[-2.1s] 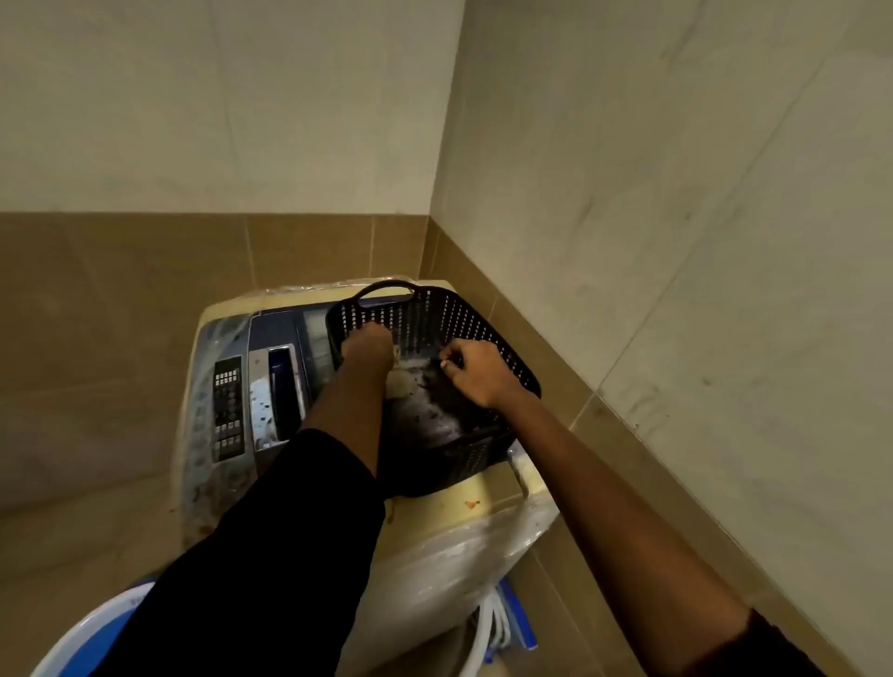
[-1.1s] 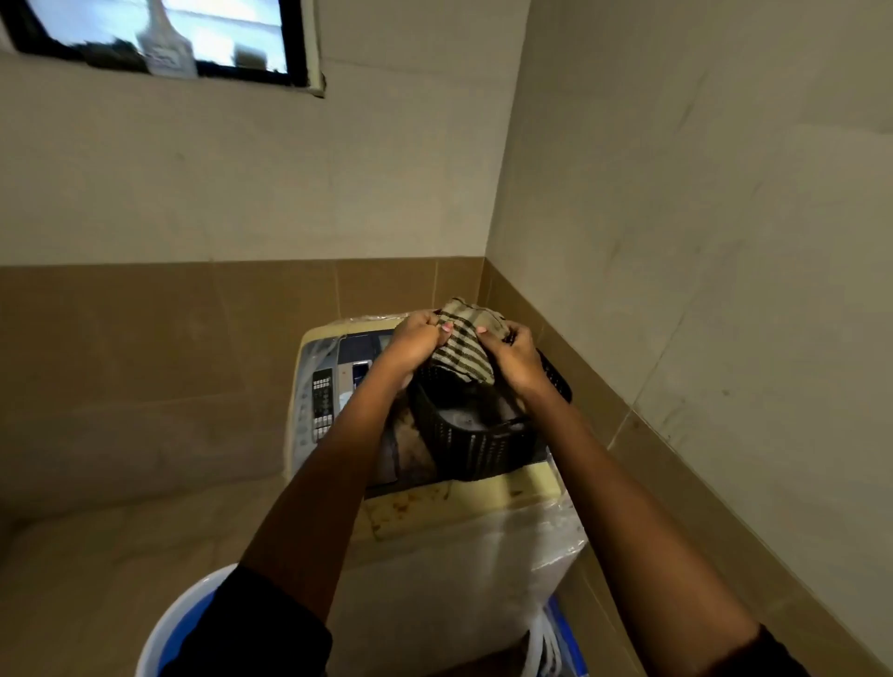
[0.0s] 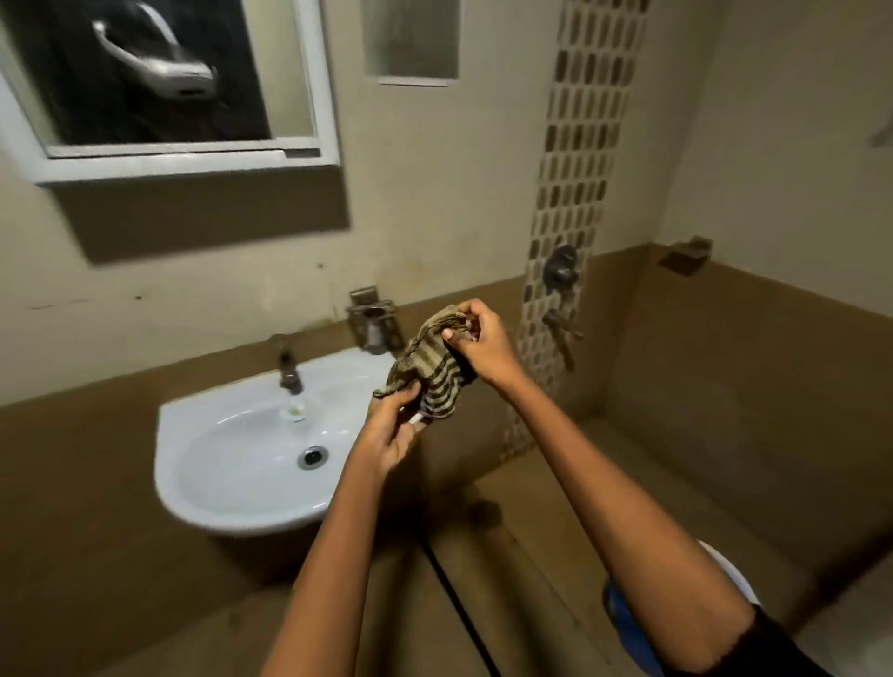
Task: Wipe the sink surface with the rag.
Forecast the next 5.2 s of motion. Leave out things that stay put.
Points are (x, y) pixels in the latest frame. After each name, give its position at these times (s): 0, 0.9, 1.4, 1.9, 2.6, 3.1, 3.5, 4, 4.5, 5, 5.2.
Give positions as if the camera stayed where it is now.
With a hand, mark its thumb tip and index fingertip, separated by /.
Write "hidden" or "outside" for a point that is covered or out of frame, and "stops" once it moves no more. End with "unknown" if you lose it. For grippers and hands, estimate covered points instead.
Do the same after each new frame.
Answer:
checked cloth rag: (434, 363) (270, 424) (350, 372) (386, 379) (385, 363) (348, 369) (315, 376) (269, 386) (211, 408) (180, 509) (207, 513)
left hand: (420, 385)/(428, 374) (281, 402)/(285, 398) (337, 355)/(336, 352) (279, 375)/(284, 372) (272, 369)/(275, 369) (222, 380)/(228, 380) (219, 377)/(228, 373) (187, 381)/(194, 381) (126, 409)/(135, 416) (143, 414)/(151, 421) (159, 424)/(162, 435)
right hand: (444, 337)/(450, 321) (291, 412)/(299, 395) (348, 352)/(352, 352) (387, 357)/(388, 351) (359, 366)/(381, 358) (336, 383)/(338, 369) unknown

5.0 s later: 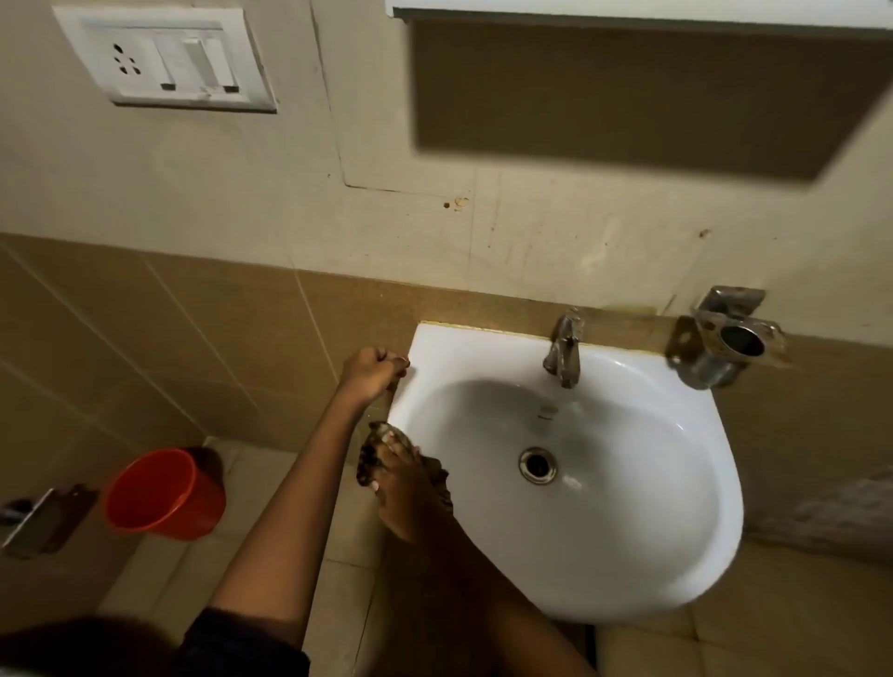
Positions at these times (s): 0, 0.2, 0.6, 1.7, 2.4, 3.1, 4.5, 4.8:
checked cloth rag: (399, 466) (419, 506) (557, 591) (643, 424) (429, 484) (496, 427) (579, 476) (592, 516)
left hand: (404, 359)/(408, 366) (414, 375)/(412, 387) (412, 404)/(408, 384) (401, 407)/(400, 387) (398, 402)/(402, 386) (405, 411)/(399, 386) stops
right hand: (372, 502)/(368, 479) (410, 528)/(390, 511) (541, 619)/(529, 627) (649, 452)/(643, 445) (428, 465)/(416, 470) (490, 453)/(512, 408) (562, 479)/(597, 445) (588, 510)/(584, 475)

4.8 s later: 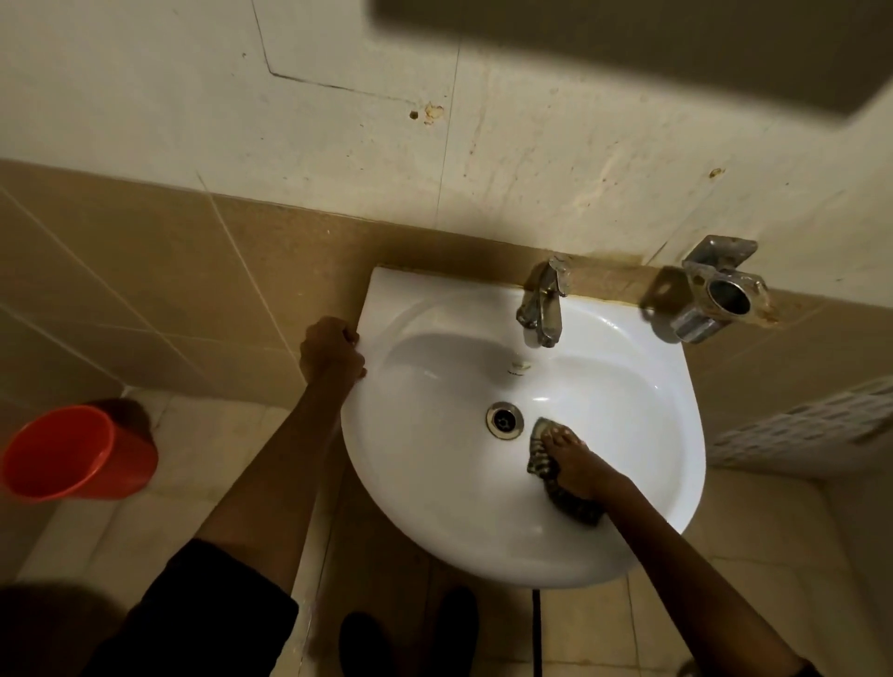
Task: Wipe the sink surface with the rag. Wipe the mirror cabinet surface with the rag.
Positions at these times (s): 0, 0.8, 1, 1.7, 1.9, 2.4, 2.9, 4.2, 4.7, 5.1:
checked cloth rag: (558, 469) (462, 412) (408, 431) (484, 478) (454, 505) (628, 393) (606, 429) hidden hidden hidden
left hand: (365, 367)/(357, 345) (364, 369)/(359, 342) (355, 358)/(359, 343) (361, 370)/(357, 346) (361, 370)/(360, 347) (653, 446)/(628, 393) (623, 410)/(612, 362) unknown
right hand: (555, 464)/(551, 428) (459, 407)/(489, 386) (418, 424)/(415, 391) (487, 474)/(474, 448) (472, 487)/(435, 465) (647, 345)/(650, 294) (609, 440)/(619, 341) unknown

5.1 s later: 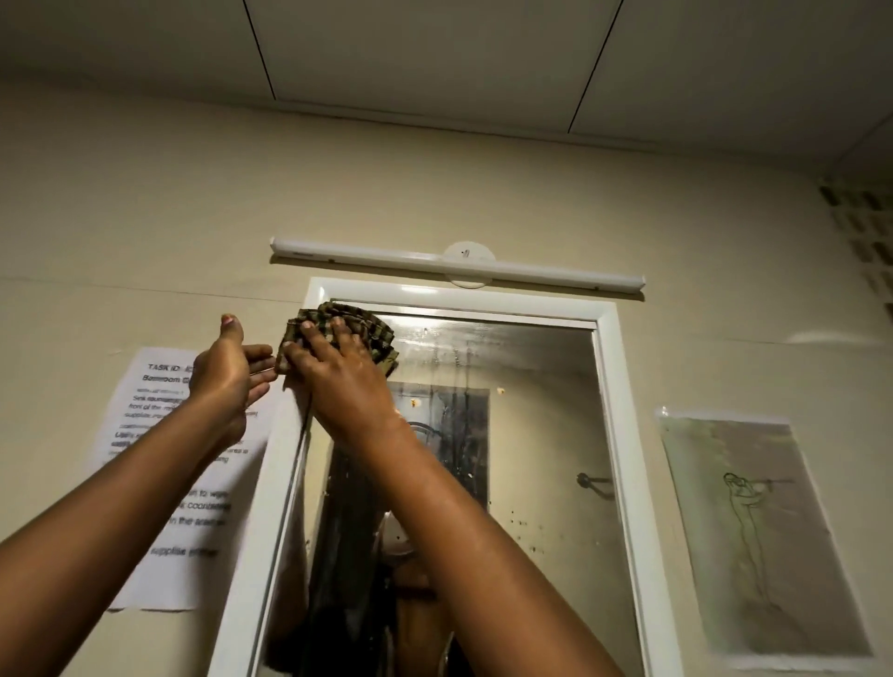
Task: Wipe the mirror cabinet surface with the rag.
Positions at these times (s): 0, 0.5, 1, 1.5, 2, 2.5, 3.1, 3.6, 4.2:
checked cloth rag: (607, 390) (618, 416) (443, 379) (376, 417) (638, 551) (493, 428) (404, 473) (624, 621) (290, 578)
left hand: (233, 317)/(274, 349) (269, 330)/(290, 356) (248, 326)/(291, 359) (294, 389)/(285, 375) (276, 415)/(274, 383) (266, 366)/(285, 392) (271, 413)/(275, 414) (272, 438)/(276, 433) (268, 445)/(269, 437)

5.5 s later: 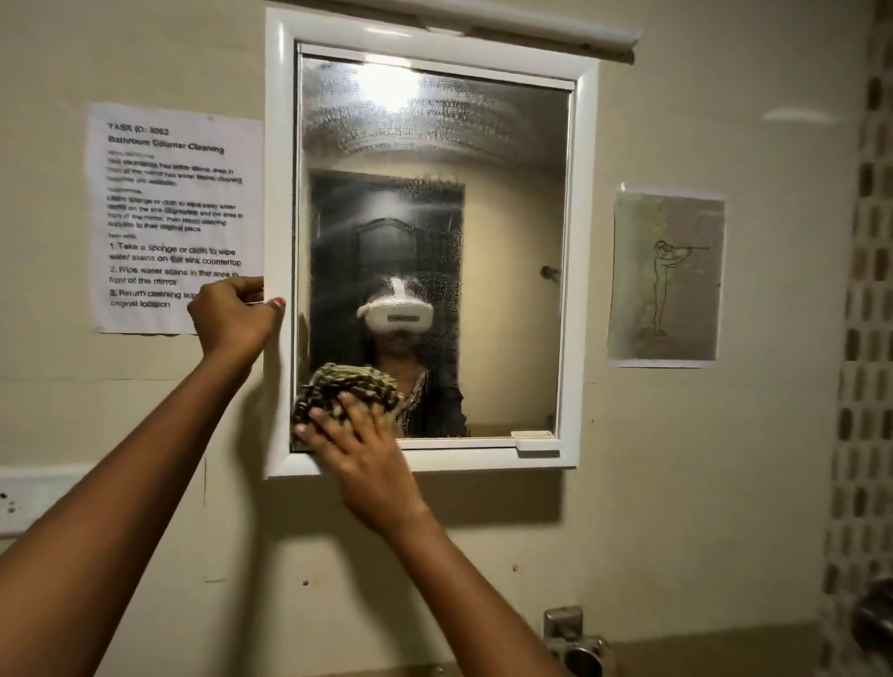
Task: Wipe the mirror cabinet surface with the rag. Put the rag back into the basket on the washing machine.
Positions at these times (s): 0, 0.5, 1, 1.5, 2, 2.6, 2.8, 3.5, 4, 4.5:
checked cloth rag: (347, 399) (545, 403) (427, 413) (410, 447) (545, 465) (578, 471) (530, 482) (474, 596) outside hidden
left hand: (281, 296)/(258, 282) (278, 315)/(260, 296) (266, 322)/(263, 303) (268, 317)/(255, 299) (271, 320)/(260, 304) (268, 320)/(257, 302) (267, 320)/(256, 302) (487, 582)/(497, 565) outside unknown
right hand: (340, 464)/(307, 426) (518, 436)/(519, 391) (410, 462)/(403, 398) (394, 486)/(381, 478) (558, 479)/(558, 491) (567, 473)/(576, 443) (512, 491)/(530, 465) (476, 595)/(472, 551) outside unknown

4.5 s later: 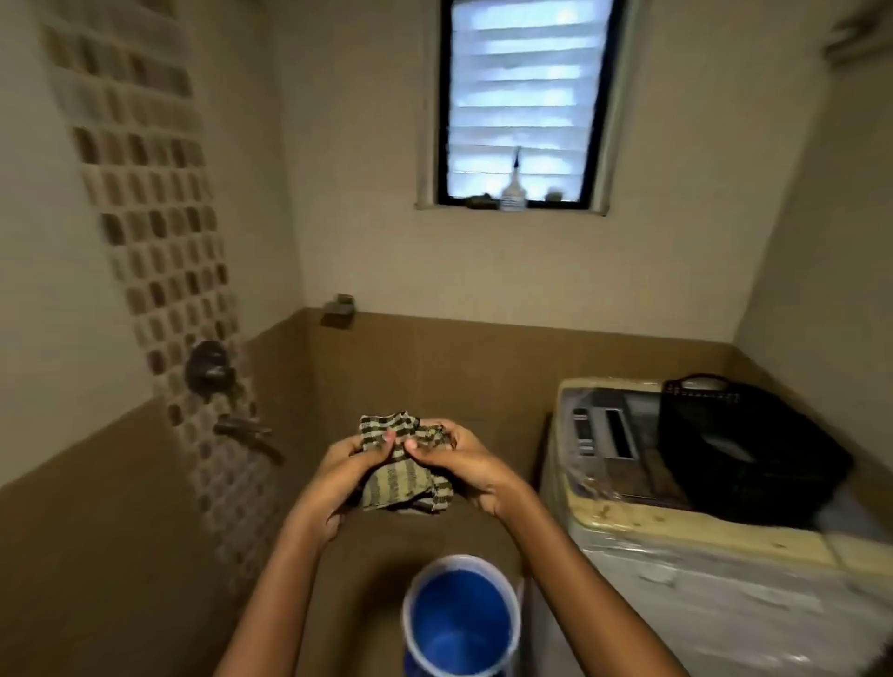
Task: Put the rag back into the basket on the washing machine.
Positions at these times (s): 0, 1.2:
checked cloth rag: (403, 463) (745, 462)
left hand: (406, 433)/(406, 446) (726, 434)/(747, 447)
right hand: (401, 451)/(411, 433) (736, 448)/(739, 437)

